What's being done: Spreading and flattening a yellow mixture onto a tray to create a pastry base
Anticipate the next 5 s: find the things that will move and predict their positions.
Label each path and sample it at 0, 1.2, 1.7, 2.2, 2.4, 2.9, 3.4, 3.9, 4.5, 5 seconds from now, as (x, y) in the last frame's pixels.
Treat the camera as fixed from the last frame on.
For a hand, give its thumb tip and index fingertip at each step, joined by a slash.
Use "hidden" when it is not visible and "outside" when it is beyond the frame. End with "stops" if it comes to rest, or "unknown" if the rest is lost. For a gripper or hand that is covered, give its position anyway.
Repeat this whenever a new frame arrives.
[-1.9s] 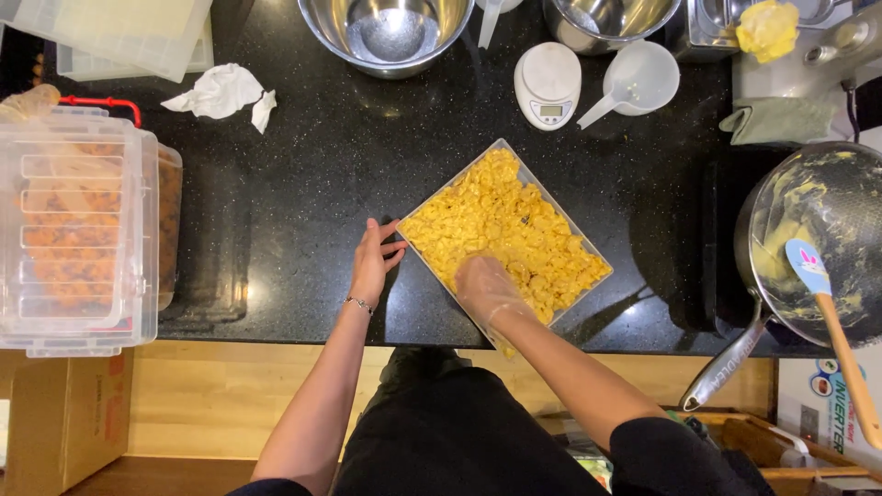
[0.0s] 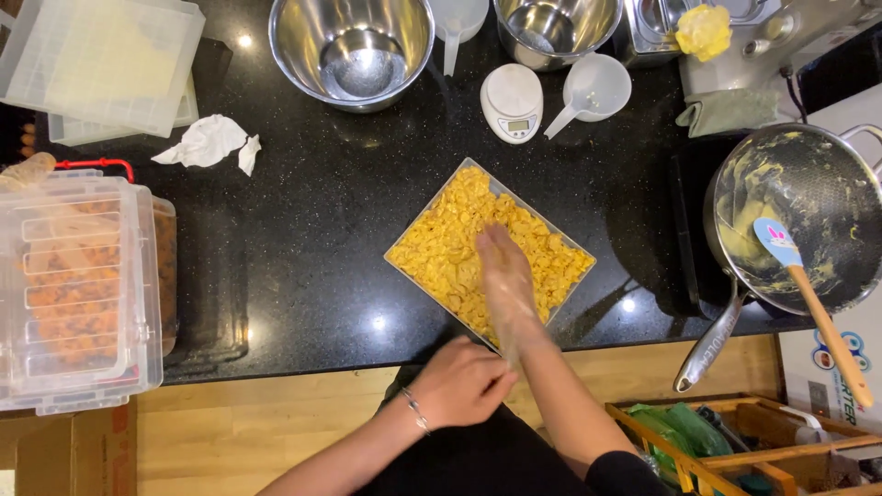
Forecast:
left hand: (512, 373)/(492, 387) (403, 301)/(418, 309) (386, 218)/(402, 220) (383, 215)/(401, 220) (380, 214)/(400, 220) stops
right hand: (480, 230)/(492, 220) (449, 281)/(449, 270) (420, 275)/(422, 280) (418, 261)/(421, 256) (415, 267)/(418, 262) (421, 272)/(417, 268) (417, 261)/(426, 263) (426, 306)/(440, 299) (424, 274)/(430, 278) (437, 295)/(438, 293)

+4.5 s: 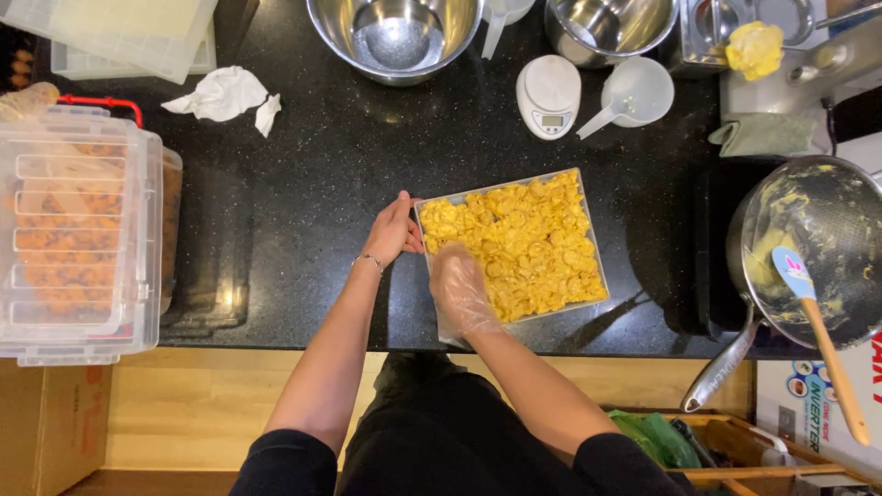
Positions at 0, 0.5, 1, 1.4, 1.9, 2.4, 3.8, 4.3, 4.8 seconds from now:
rectangular metal tray of yellow mixture: (513, 254) (514, 249) (513, 247) (514, 245) (509, 249) (508, 250) (517, 243) (522, 243) (519, 235)
left hand: (403, 191)/(421, 201) (398, 188)/(420, 199) (398, 186)/(420, 198) (396, 187)/(420, 198) (397, 186)/(419, 198) (394, 188)/(416, 200) (407, 204)/(416, 226) (408, 262)/(423, 276) (400, 263)/(426, 275)
right hand: (436, 259)/(441, 264) (451, 283)/(451, 281) (441, 284)/(445, 286) (426, 307)/(430, 272) (450, 302)/(482, 250) (467, 289)/(502, 241) (485, 264)/(506, 217) (422, 289)/(465, 237) (432, 279)/(454, 218)

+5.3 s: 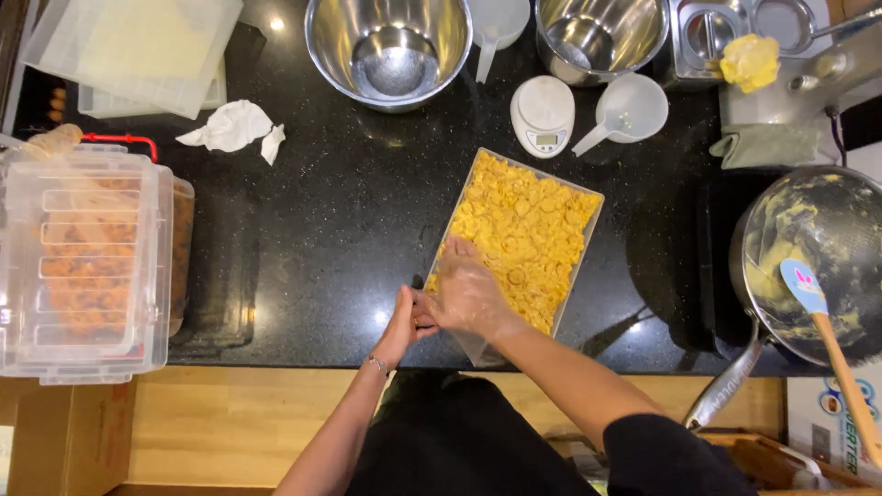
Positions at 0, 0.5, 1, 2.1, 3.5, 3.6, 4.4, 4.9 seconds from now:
left hand: (402, 283)/(422, 292) (396, 282)/(425, 293) (399, 279)/(421, 295) (412, 320)/(416, 294) (412, 320)/(427, 297) (414, 319)/(429, 298) (417, 315)/(428, 297) (416, 312)/(427, 295)
right hand: (424, 307)/(449, 248) (437, 287)/(439, 253) (422, 294)/(436, 267) (439, 306)/(444, 278) (424, 300)/(446, 285) (423, 307)/(445, 282) (448, 300)/(449, 301) (460, 313)/(465, 307)

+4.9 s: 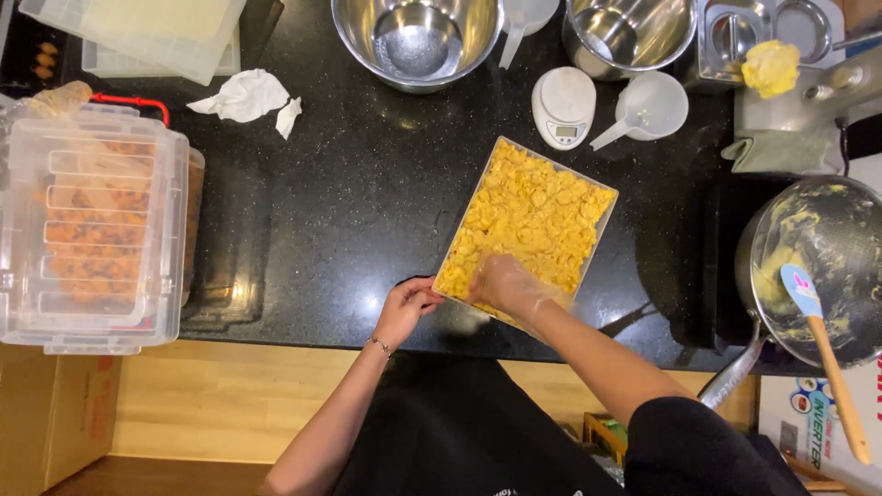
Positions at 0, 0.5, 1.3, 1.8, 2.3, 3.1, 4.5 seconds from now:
left hand: (426, 295)/(437, 279) (429, 293)/(438, 278) (422, 288)/(439, 280) (418, 285)/(437, 280) (418, 276)/(436, 280) (418, 272)/(435, 281) (427, 284)/(446, 301)
right hand: (469, 298)/(474, 292) (466, 292)/(473, 293) (432, 298)/(451, 258) (453, 261)/(460, 239) (445, 276)/(451, 248) (453, 259)/(454, 261) (465, 327)/(494, 284)

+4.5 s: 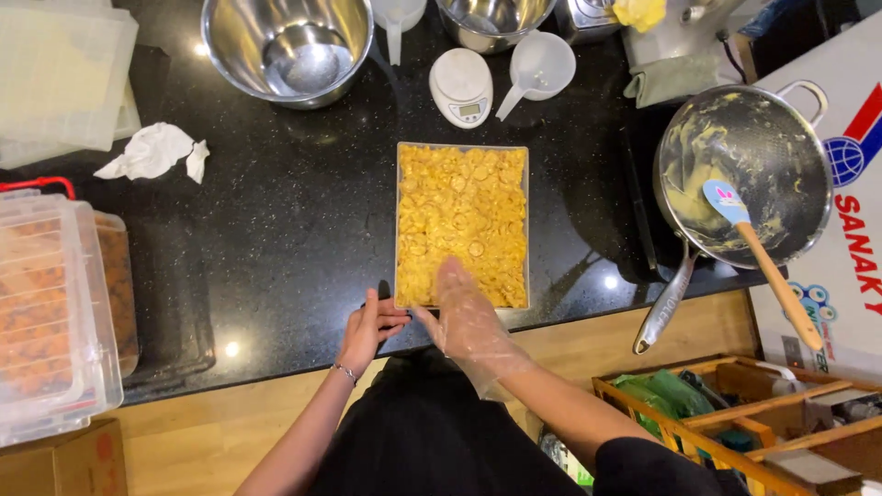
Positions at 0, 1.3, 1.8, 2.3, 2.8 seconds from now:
left hand: (370, 288)/(398, 301) (375, 302)/(417, 321) (349, 264)/(390, 276) (340, 273)/(380, 280) (333, 287)/(382, 287)
right hand: (409, 318)/(433, 271) (403, 287)/(446, 245) (397, 291)/(419, 225) (391, 262)/(406, 207) (382, 247)/(404, 197)

